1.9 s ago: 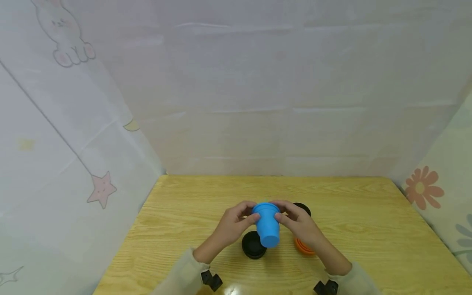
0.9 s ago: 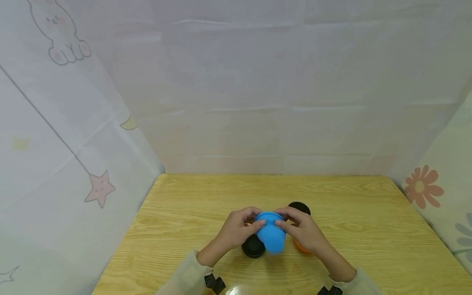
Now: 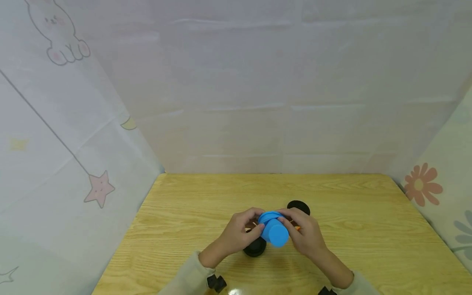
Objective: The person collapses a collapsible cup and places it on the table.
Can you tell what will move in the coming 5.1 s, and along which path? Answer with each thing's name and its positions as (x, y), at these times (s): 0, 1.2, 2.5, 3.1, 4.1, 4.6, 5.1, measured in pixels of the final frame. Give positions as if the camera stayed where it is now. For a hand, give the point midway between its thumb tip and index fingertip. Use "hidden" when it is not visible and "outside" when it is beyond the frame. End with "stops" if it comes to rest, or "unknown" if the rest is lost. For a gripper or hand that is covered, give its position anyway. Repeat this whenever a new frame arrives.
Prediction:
right hand: (272, 218) (273, 219) (271, 228) (270, 225) stops

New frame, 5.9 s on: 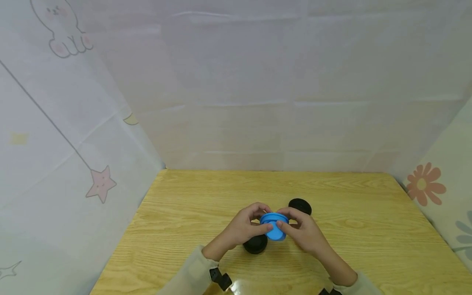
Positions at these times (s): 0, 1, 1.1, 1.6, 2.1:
blue collapsible cup: (274, 225) (274, 223) (274, 223) (270, 212) (271, 213)
left hand: (267, 219) (265, 217) (265, 217) (257, 206) (259, 207)
right hand: (270, 219) (271, 217) (271, 217) (275, 209) (274, 207)

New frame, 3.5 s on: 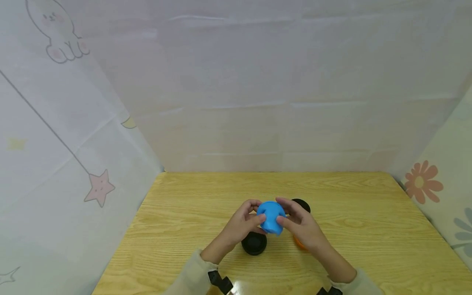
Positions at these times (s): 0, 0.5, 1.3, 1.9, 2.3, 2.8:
blue collapsible cup: (271, 217) (270, 223) stops
left hand: (259, 209) (257, 212) (258, 218) (258, 219) (258, 215) (259, 219)
right hand: (271, 209) (269, 211) (265, 217) (265, 217) stops

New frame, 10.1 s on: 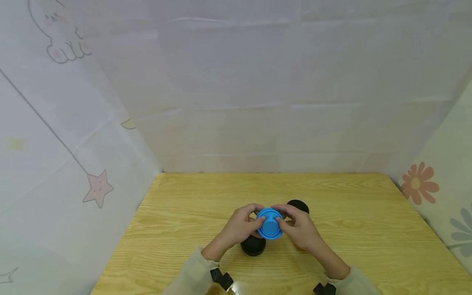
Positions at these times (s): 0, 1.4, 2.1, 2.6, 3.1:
blue collapsible cup: (270, 224) (268, 222) (267, 217) (266, 220) (259, 209)
left hand: (261, 215) (259, 216) (257, 218) (256, 221) (243, 203)
right hand: (267, 213) (267, 212) (268, 211) (267, 212) (260, 201)

